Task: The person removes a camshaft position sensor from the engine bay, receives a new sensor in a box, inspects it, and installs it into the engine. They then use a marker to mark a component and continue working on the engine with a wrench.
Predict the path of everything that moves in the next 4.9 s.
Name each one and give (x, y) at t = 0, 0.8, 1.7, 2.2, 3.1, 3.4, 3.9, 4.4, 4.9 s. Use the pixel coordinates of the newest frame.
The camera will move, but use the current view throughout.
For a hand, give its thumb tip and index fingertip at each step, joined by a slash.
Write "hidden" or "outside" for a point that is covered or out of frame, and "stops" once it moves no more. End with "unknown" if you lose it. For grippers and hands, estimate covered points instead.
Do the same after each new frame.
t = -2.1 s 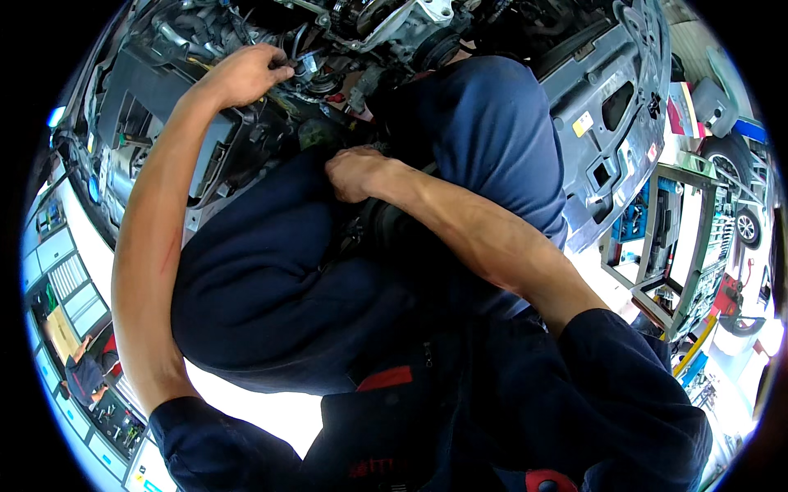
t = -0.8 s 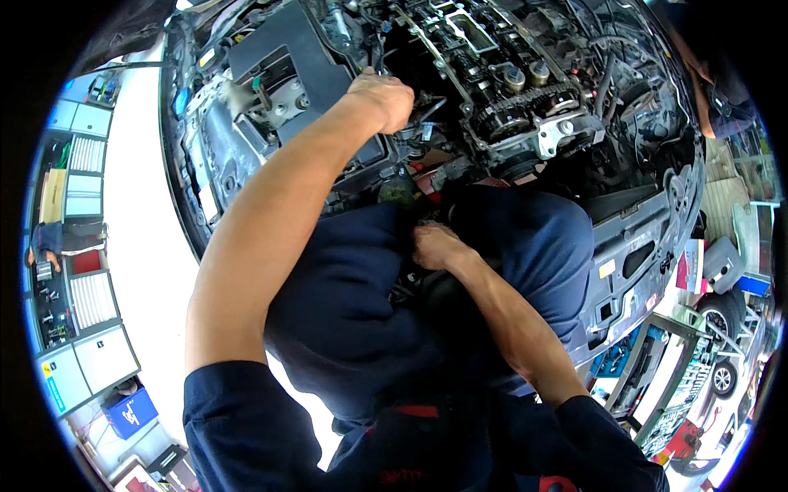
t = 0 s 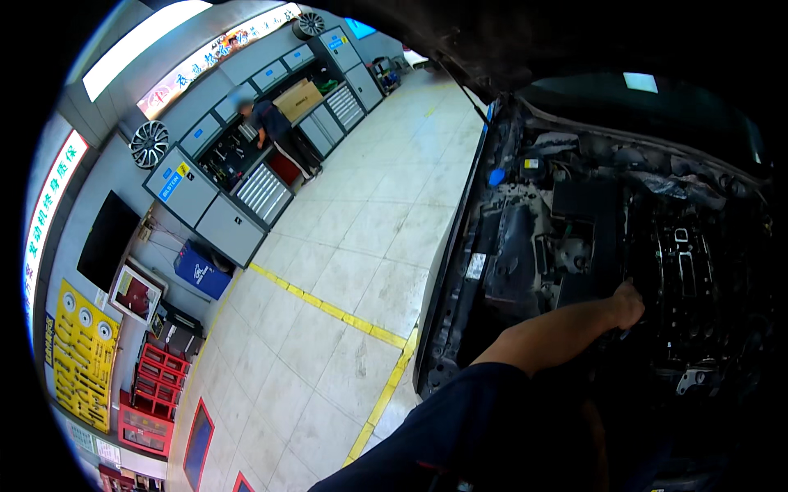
left hand: (622, 326)/(628, 317) (610, 321)/(614, 317) (615, 320)/(612, 311) (615, 317)/(611, 308) (611, 319)/(614, 312) (610, 323)/(613, 319) (613, 317)/(611, 313) (615, 322)/(614, 318) (641, 249)/(655, 264)
right hand: (575, 397)/(580, 386) (572, 372)/(576, 369) (565, 399)/(568, 396) (557, 395)/(558, 391) (560, 402)/(564, 395) (562, 404)/(565, 398) (556, 402)/(556, 403) (562, 403)/(566, 397) (561, 398)/(563, 390)

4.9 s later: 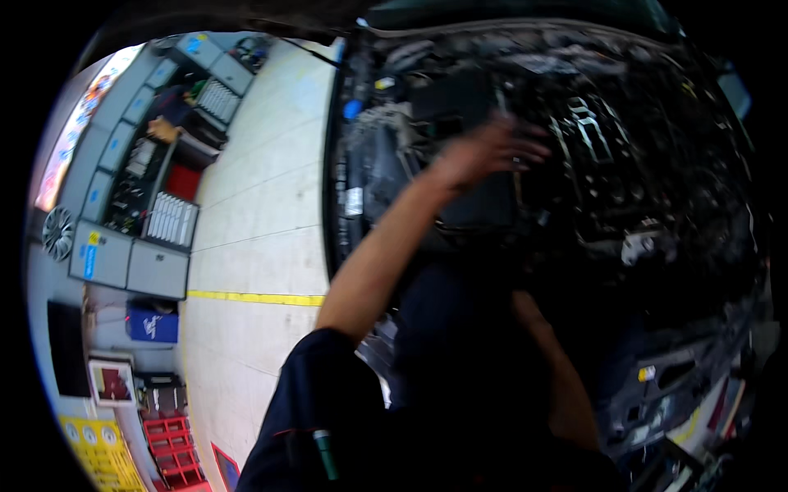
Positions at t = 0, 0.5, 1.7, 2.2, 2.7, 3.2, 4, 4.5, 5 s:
left hand: (510, 123)/(543, 137) (397, 173)/(450, 172) (429, 300)/(420, 282) (410, 305)/(408, 286) (400, 300)/(403, 287) (397, 282)/(394, 275) (456, 162)/(451, 145) (409, 175)/(408, 166) (225, 232)/(243, 220)
right hand: (505, 303)/(504, 294) (538, 275)/(546, 266) (547, 275)/(546, 269) (546, 276)/(544, 269) (547, 277)/(546, 270) (547, 277)/(545, 269) (542, 275)/(544, 267) stops

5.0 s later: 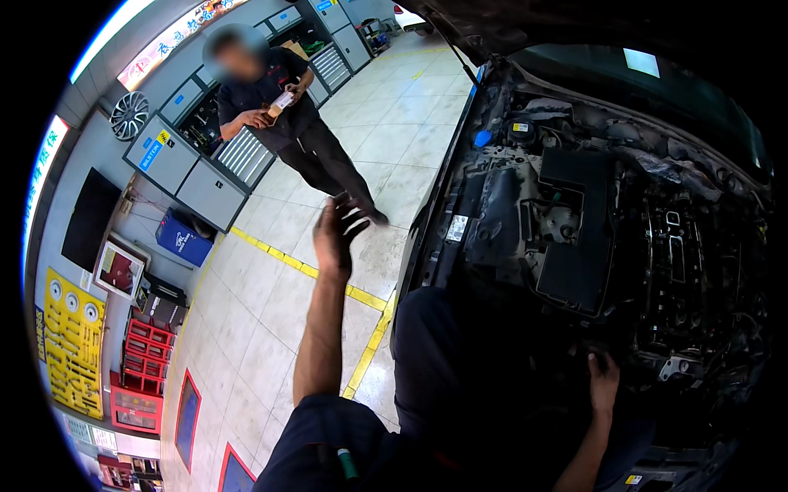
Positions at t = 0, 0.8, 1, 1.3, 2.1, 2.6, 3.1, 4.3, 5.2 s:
small Ford cardboard parts box: (281, 105) (281, 105) (281, 105) (281, 105) (517, 175) (568, 245) (544, 236) (519, 199) (494, 206)
crumpled brown wrapping paper: hidden hidden hidden hidden (503, 221) (529, 317) (538, 402) (538, 403) (571, 384)
left hand: (329, 199)/(348, 195) (313, 211)/(340, 211) (326, 219)/(356, 215) (359, 180)/(395, 177) (483, 207)/(517, 226) (505, 261)/(526, 258) (500, 233)/(546, 253) (482, 220)/(521, 217) (542, 323)/(542, 315)
right hand: (592, 355)/(590, 351) (568, 324)/(567, 310) (557, 286)/(561, 268) (516, 208)/(526, 200) (519, 224)/(519, 216) (535, 319)/(561, 281) (552, 403)/(551, 374) (552, 404)/(552, 377) (596, 381)/(593, 364)

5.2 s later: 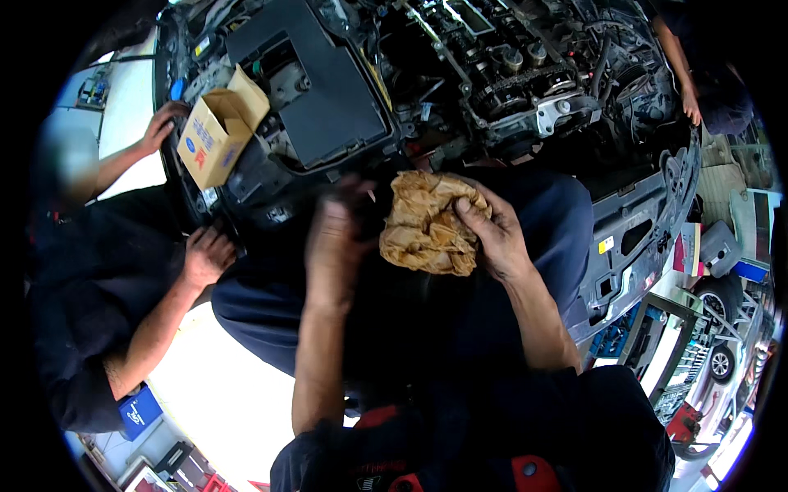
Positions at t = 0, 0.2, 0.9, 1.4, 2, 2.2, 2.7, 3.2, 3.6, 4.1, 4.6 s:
crumpled brown wrapping paper: (431, 224) (443, 221) (440, 223) (438, 223) (438, 221) (441, 224) (444, 216) (445, 227) (427, 244) (458, 328) (445, 300)
toothed metal camshaft sprocket: hidden hidden hidden hidden (442, 227) (445, 230) (433, 237) (440, 251) (477, 232) (516, 191) (513, 203)
left hand: (325, 201)/(338, 184) (413, 197)/(432, 190) (391, 202)/(424, 195) (391, 202)/(425, 196) (384, 203)/(414, 192) (387, 202)/(417, 192) (386, 213)/(415, 203) (396, 212)/(414, 215) (413, 203)/(413, 185) (443, 320)/(459, 304) (457, 249)/(456, 206)
right hand: (455, 199)/(439, 182) (471, 195)/(451, 188) (491, 250)/(493, 232) (464, 253)/(453, 240) (456, 297)/(453, 279) (472, 265)/(463, 242) (450, 262)/(442, 211) (446, 275)/(456, 214) (462, 274)/(481, 190) (551, 203)/(479, 176) (550, 227)/(475, 173)

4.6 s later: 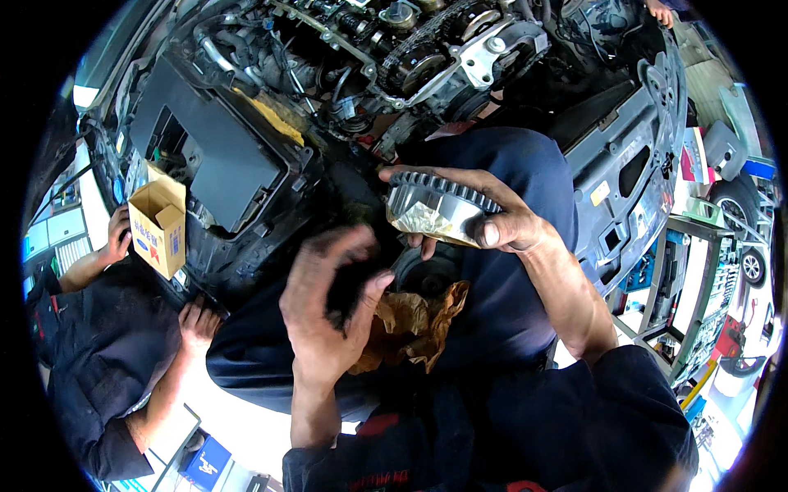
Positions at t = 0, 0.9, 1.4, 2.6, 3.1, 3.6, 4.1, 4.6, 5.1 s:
toothed metal camshaft sprocket: (441, 209) (381, 220) (381, 221) (384, 221) (395, 218) (391, 220) (393, 218) (391, 221) (392, 227)
left hand: (394, 282)/(372, 237) (384, 241)/(347, 210) (380, 240)/(343, 210) (385, 237)/(353, 212) (392, 237)/(371, 204) (389, 241)/(374, 208) (392, 239)/(374, 205) (387, 243)/(371, 208) (388, 244)/(358, 220)
right hand: (491, 236)/(393, 180) (415, 247)/(387, 171) (412, 241)/(386, 177) (409, 236)/(387, 184) (412, 234)/(397, 188) (406, 236)/(392, 190) (409, 234)/(395, 189) (417, 258)/(395, 172) (422, 266)/(398, 171)

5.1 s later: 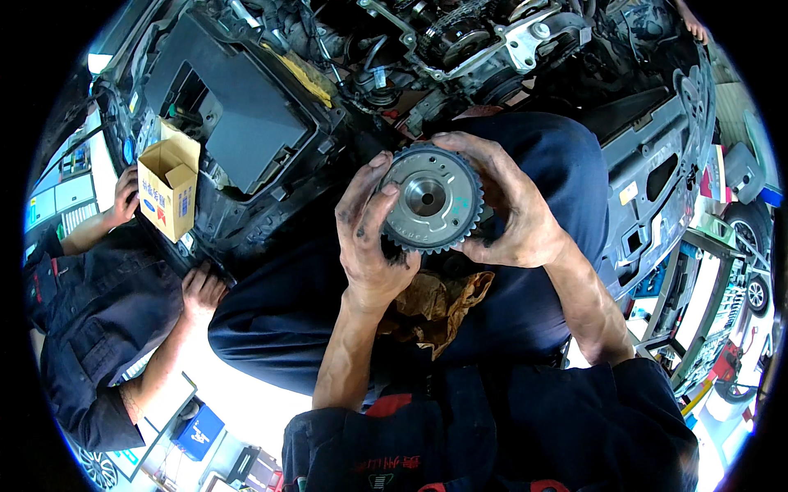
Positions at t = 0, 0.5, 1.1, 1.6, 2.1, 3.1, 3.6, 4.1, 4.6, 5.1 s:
left hand: (418, 218)/(395, 186) (418, 218)/(387, 179) (420, 215)/(383, 172) (416, 213)/(386, 178) (418, 212)/(378, 176) (421, 212)/(389, 174) (421, 211)/(372, 170) (426, 213)/(368, 169) (440, 218)/(418, 176) (437, 211)/(411, 178)
right hand: (453, 244)/(442, 139) (450, 242)/(440, 135) (447, 239)/(440, 129) (459, 244)/(441, 135) (455, 243)/(444, 134) (457, 244)/(441, 136) (457, 240)/(445, 134) (459, 240)/(446, 136) (440, 217)/(431, 153) (445, 202)/(429, 150)

